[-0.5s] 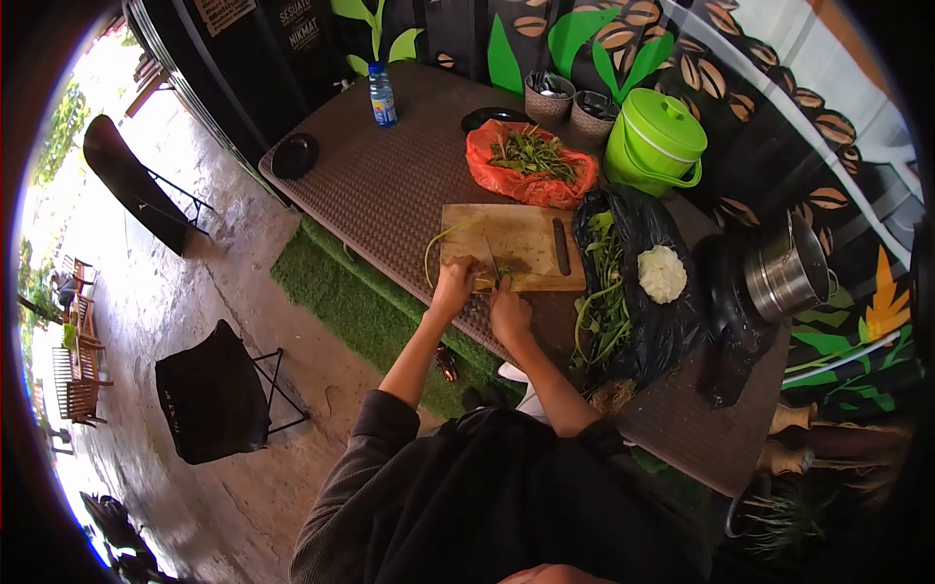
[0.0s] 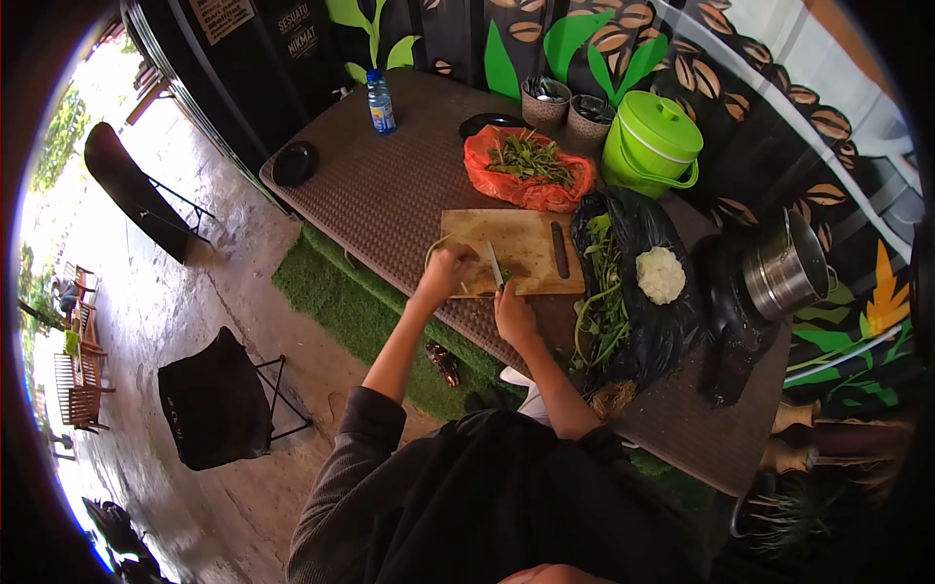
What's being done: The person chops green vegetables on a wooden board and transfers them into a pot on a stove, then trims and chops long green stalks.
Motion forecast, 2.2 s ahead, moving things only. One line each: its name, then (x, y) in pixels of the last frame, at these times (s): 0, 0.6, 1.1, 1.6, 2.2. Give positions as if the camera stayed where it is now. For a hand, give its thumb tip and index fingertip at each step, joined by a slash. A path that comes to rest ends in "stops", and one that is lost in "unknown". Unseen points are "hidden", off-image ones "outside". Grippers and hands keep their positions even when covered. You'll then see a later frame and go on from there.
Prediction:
left hand: (470, 255)/(470, 248) (485, 273)/(483, 267) (480, 274)/(479, 264) stops

